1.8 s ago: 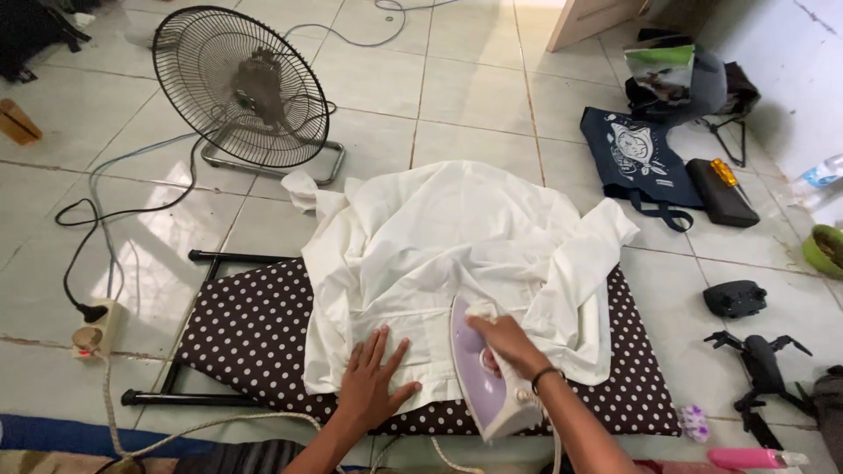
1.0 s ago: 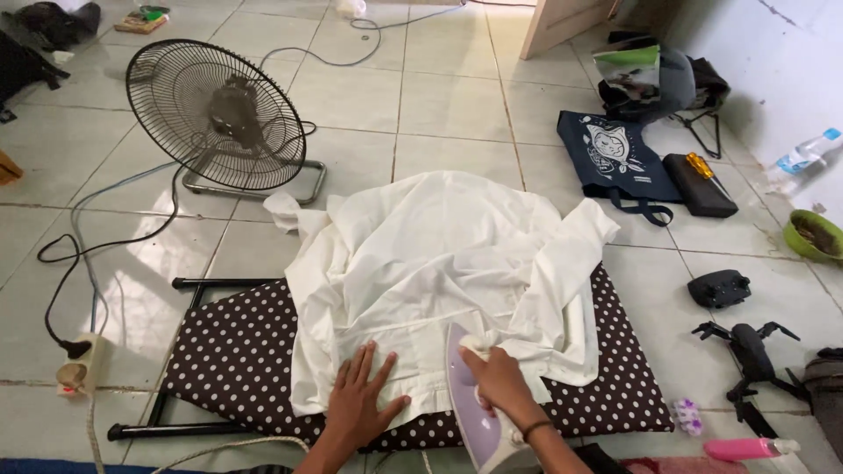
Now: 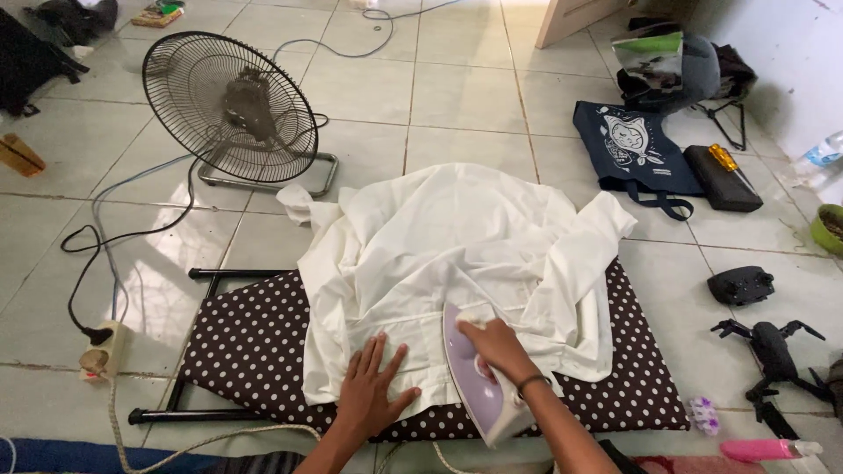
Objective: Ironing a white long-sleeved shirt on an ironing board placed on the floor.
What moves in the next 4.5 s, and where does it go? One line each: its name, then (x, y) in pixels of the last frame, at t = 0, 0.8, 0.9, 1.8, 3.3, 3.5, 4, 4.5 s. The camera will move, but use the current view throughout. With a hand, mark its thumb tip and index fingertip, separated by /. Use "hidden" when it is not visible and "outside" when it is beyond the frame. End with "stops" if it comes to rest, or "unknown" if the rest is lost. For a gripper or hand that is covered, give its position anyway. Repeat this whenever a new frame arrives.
purple and white iron: (482, 375) (491, 374) (492, 382) (452, 388) (417, 359) (454, 378) (462, 411) (412, 412)
left hand: (418, 390)/(405, 342) (416, 392)/(401, 344) (416, 392)/(402, 346) (335, 344)/(319, 334) (338, 343)/(325, 340) (353, 365)/(320, 358) (346, 426)/(323, 428) (343, 427)/(328, 420)
right hand: (458, 325)/(477, 361) (469, 318)/(485, 341) (472, 328)/(489, 347) (423, 349)/(430, 365) (385, 348)/(420, 346) (421, 365)/(454, 356) (438, 421)/(465, 398) (391, 424)/(423, 404)

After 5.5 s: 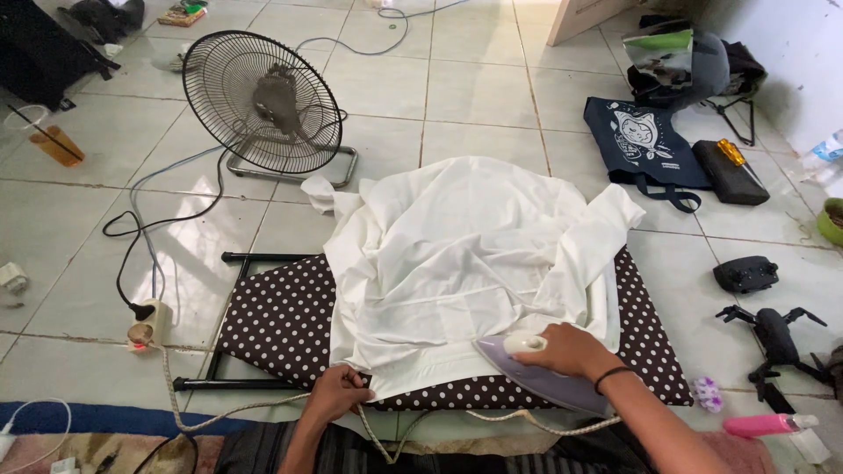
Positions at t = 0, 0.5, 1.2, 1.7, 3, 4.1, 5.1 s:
purple and white iron: (543, 369) (590, 373) (543, 365) (484, 364) (422, 374) (551, 370) (428, 382)
left hand: (371, 394)/(358, 389) (370, 393)/(358, 387) (371, 391)/(358, 384) (373, 356)/(356, 367) (365, 363)/(346, 361) (364, 364)/(348, 364) (364, 391)/(352, 384)
right hand: (527, 365)/(518, 358) (568, 362)/(595, 357) (514, 360)/(546, 353) (462, 367)/(497, 355) (398, 377)/(434, 360) (527, 361)/(552, 353) (409, 396)/(443, 374)

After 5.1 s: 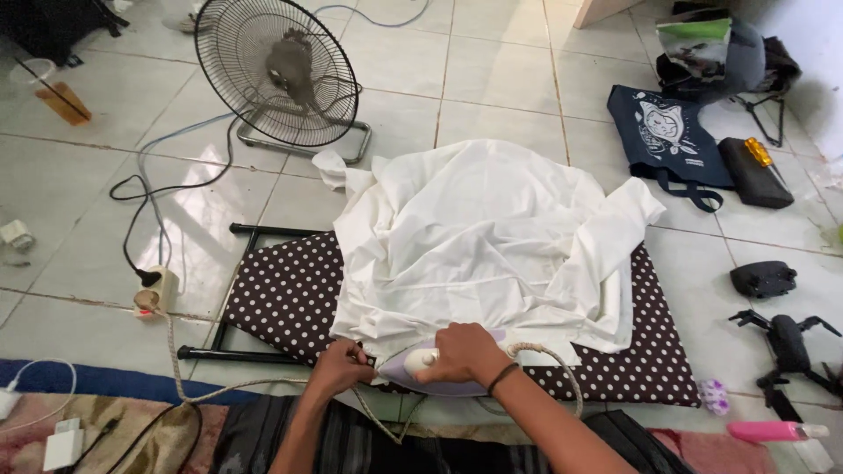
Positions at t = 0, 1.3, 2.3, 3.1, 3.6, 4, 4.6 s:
purple and white iron: (439, 369) (456, 361) (566, 360) (612, 378) (525, 357) (467, 359) (526, 347)
left hand: (372, 373)/(360, 365) (371, 371)/(355, 364) (371, 370)/(357, 363) (372, 371)/(360, 364) (385, 354)/(371, 349) stops
right hand: (419, 381)/(453, 362) (437, 368)/(469, 350) (541, 349)/(571, 342) (589, 359)/(626, 360) (500, 352)/(534, 337) (441, 361)/(478, 347) (499, 341)/(531, 324)

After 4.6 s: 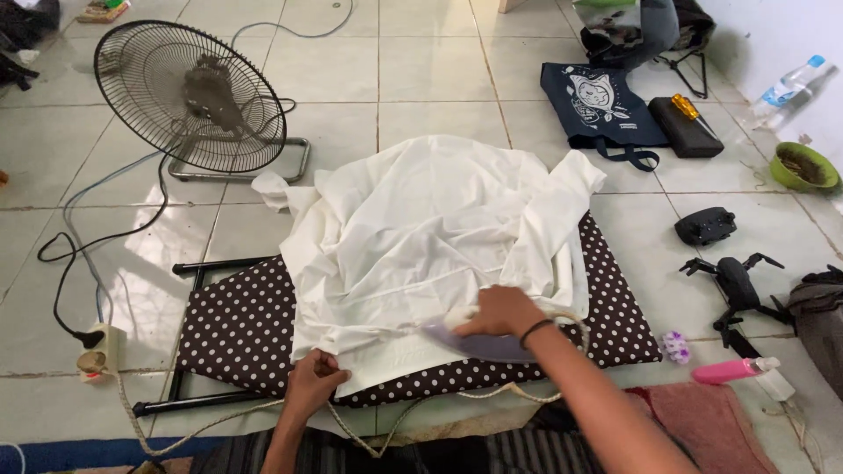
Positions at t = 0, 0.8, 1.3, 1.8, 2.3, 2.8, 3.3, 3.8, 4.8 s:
purple and white iron: (485, 337) (484, 348) (408, 365) (501, 341) (498, 345) (402, 360) (448, 353) (512, 350) (461, 317)
right hand: (457, 336)/(488, 313) (460, 355)/(490, 338) (392, 377)/(419, 350) (470, 336)/(500, 314) (462, 343)/(490, 328) (375, 359)/(410, 342) (415, 343)/(450, 331) (480, 325)/(511, 325) (430, 266)/(453, 293)

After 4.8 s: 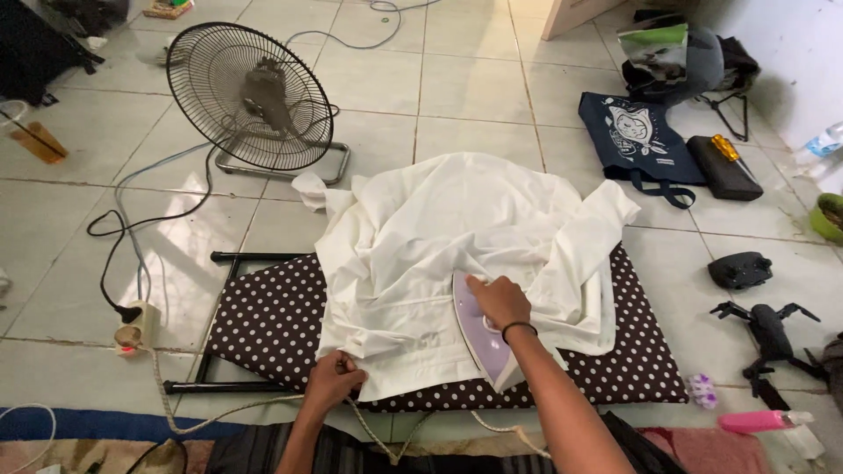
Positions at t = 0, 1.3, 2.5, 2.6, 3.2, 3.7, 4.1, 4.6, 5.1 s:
purple and white iron: (490, 332) (453, 347) (445, 355) (444, 358) (438, 347) (238, 293) (269, 271) (261, 302) (270, 304)
left hand: (363, 373)/(352, 372) (367, 373)/(358, 372) (396, 362)/(389, 370) (418, 347)/(424, 356) (408, 313)/(399, 336) (241, 307)/(246, 322) (270, 298)/(271, 314) (271, 322)/(267, 323) (296, 366)/(271, 360)
right hand: (465, 278)/(484, 307) (427, 299)/(453, 314) (448, 298)/(468, 325) (487, 309)/(497, 322) (537, 352)/(547, 325) (533, 356)/(540, 326) (531, 355)/(536, 325) (529, 356)/(537, 327) (535, 352)/(539, 341)

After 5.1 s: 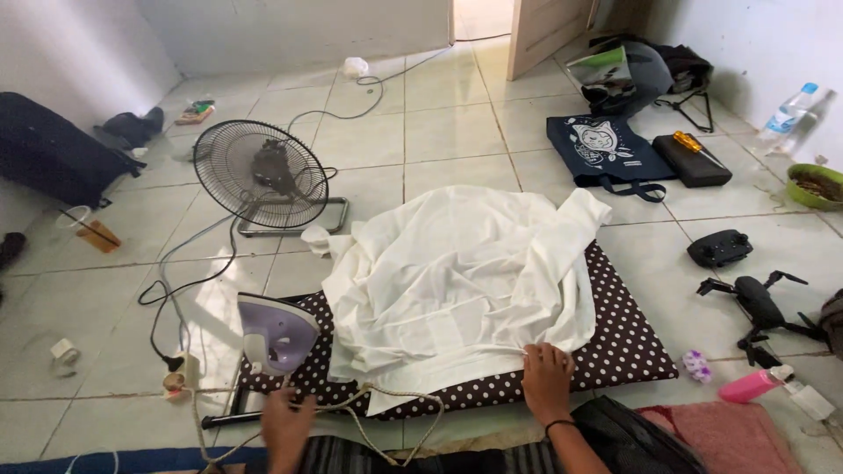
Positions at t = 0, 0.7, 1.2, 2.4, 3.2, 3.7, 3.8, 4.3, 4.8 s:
white long-sleeved shirt: (461, 290) (477, 278) (475, 281) (472, 280) (452, 296) (465, 258) (462, 252) (447, 254) (468, 294)
left hand: (309, 396)/(287, 393) (404, 401)/(389, 419) (395, 413)/(389, 396) (424, 396)/(415, 392) (372, 409)/(370, 400) (308, 255)/(319, 242) (299, 224)/(311, 216) (261, 189)/(273, 188) (363, 225)/(368, 224)
right hand: (525, 356)/(528, 345) (637, 336)/(638, 341) (568, 375)/(581, 369) (532, 368)/(520, 359) (550, 307)/(529, 286) (626, 192)/(619, 190) (621, 201)/(609, 196) (670, 247)/(658, 237) (640, 259)/(650, 257)

